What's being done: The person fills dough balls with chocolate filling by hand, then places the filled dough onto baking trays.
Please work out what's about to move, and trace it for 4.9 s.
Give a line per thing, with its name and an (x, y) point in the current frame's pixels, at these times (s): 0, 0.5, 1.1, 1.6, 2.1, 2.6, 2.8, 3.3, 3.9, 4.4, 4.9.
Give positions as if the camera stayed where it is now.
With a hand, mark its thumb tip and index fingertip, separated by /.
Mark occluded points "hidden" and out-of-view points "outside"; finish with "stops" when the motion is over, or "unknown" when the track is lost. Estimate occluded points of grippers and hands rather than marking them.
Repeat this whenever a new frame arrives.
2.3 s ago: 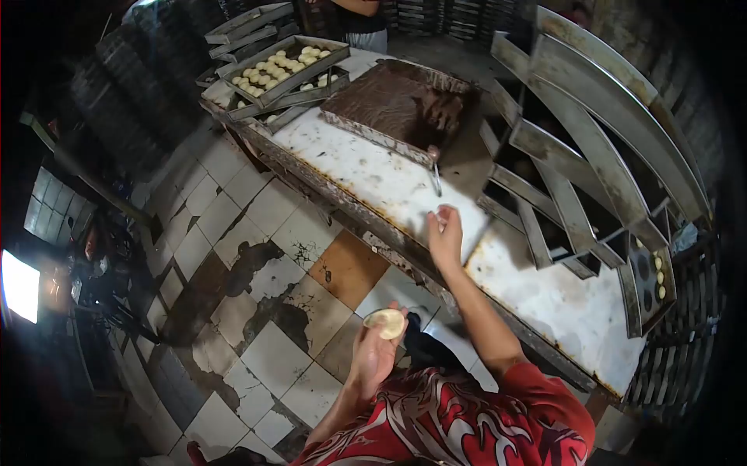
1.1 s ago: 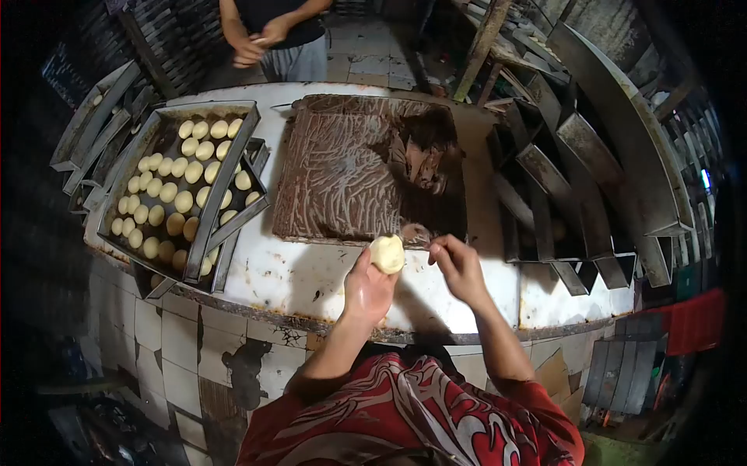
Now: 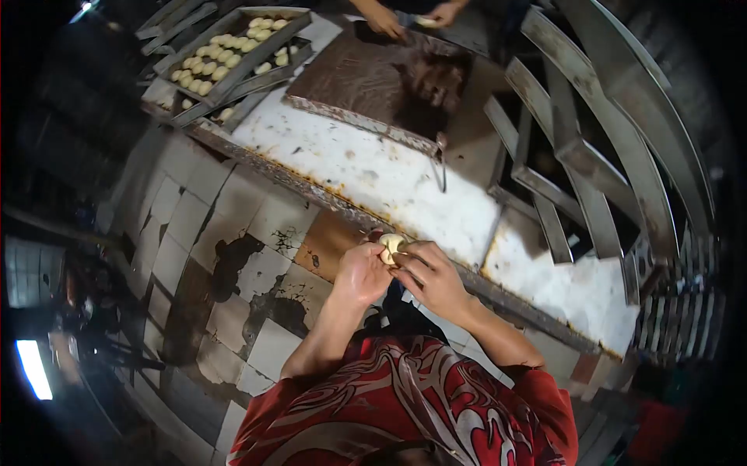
metal spoon: (442, 161) (442, 161) (442, 161) (442, 161) (442, 161) (442, 161) (442, 161) (442, 161) (442, 161) (445, 159) (421, 146)
pale dough ball: (391, 248) (485, 293) hidden hidden hidden (611, 53) stops
pale dough ball: (655, 258) (655, 258) (655, 258) (655, 258) hidden hidden hidden (669, 253) (479, 362) (414, 253) (382, 167)
left hand: (382, 247)/(392, 232) (504, 300)/(504, 287) (569, 300)/(578, 283) (561, 301)/(565, 289) (549, 286)/(556, 277) unknown
right hand: (401, 271)/(401, 257) (505, 330)/(513, 314) (573, 298)/(573, 294) (572, 302)/(574, 294) unknown

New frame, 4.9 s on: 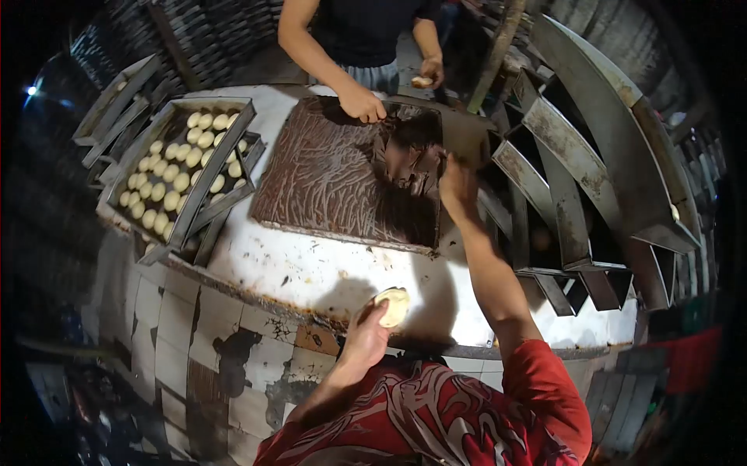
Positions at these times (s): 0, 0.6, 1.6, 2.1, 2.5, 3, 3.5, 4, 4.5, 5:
metal spoon: (415, 252) (384, 248) (442, 267) stops
pale dough ball: (392, 306) (348, 244) (464, 383) (564, 330) (605, 295) (658, 231) (696, 149) (656, 166) stops
pale dough ball: (635, 230) (635, 230) (635, 230) (635, 230) (635, 230) (635, 230) (635, 230) (635, 230) (633, 229) (517, 396)
left hand: (384, 303)/(393, 293) (318, 242)/(342, 227) (467, 390)/(465, 374) (574, 335)/(574, 325) (566, 344)/(566, 320) (560, 349)/(563, 330) (557, 350)/(564, 335) (585, 348)/(582, 335) (598, 337)/(588, 332) (522, 396)/(522, 383)
right hand: (451, 163)/(450, 158) (415, 274)/(409, 263) (483, 389)/(477, 381) (571, 362)/(574, 353) (569, 334)/(568, 331) (572, 337)/(573, 327) (703, 143)/(694, 133) (659, 217)/(658, 222) (636, 232)/(634, 227) (556, 424)/(549, 422)

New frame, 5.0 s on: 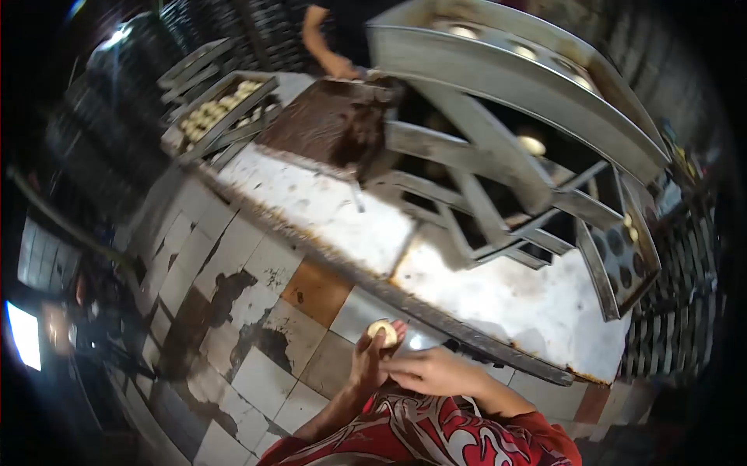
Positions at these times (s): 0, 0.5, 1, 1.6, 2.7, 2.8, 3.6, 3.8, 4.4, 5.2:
metal spoon: (356, 192) (355, 177) (332, 164) (306, 149) (350, 188) stops
pale dough ball: (382, 333) (313, 269) (311, 193) (292, 139) (314, 266) (324, 267) hidden hidden (676, 66) (565, 61)
left hand: (382, 331)/(393, 321) (309, 273)/(314, 258) (303, 195)/(312, 183) (276, 130)/(288, 127) (308, 263)/(315, 256) (319, 257)/(323, 251) (480, 319)/(481, 292) (458, 314)/(458, 288) (426, 294)/(444, 285) (501, 320)/(505, 316)
right hand: (399, 382)/(389, 370) (352, 185)/(360, 181) (371, 112)/(371, 113) (307, 160)/(304, 148) (310, 264)/(307, 254) (326, 275)/(321, 261) (501, 318)/(502, 312) (535, 284)/(535, 287) (650, 69)/(635, 57) (657, 183)/(659, 189)

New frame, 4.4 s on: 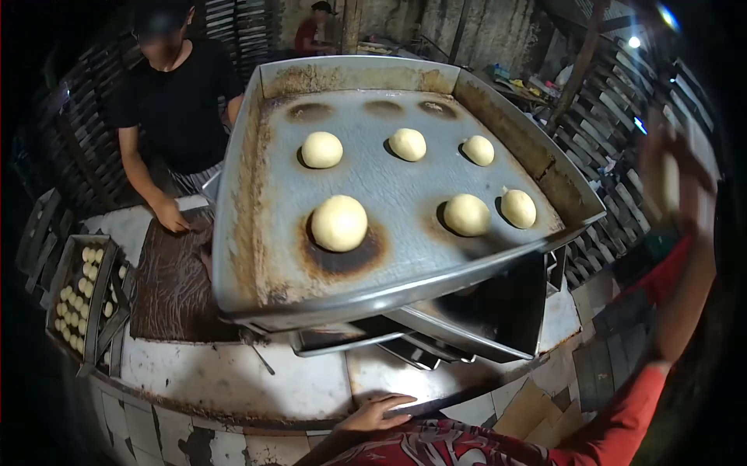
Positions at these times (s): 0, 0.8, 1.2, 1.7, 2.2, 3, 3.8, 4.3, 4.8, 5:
metal spoon: (260, 355) (260, 355) (260, 355) (260, 355) (260, 355) hidden (251, 338) (259, 355) stops
pale dough ball: (665, 184) (435, 102) stops
pale dough ball: (530, 206) (530, 206) (521, 204) (447, 409) outside (199, 393) (164, 353) (248, 429) (325, 454) (357, 434)
left hand: (408, 418)/(415, 400) (474, 382)/(473, 374) (498, 373)/(486, 368) (456, 409)/(456, 397) outside (177, 390)/(189, 381) (146, 364)/(152, 346) (236, 439)/(238, 411) (328, 464)/(330, 453) (356, 435)/(355, 427)
right hand: (645, 211)/(618, 174) (542, 162)/(544, 164) (523, 199)/(525, 201) (480, 428)/(477, 426) (282, 401)/(282, 393) (238, 264)/(244, 263) (255, 359)/(242, 346) (224, 415)/(228, 423) (332, 460)/(321, 455) (383, 457)/(367, 454)

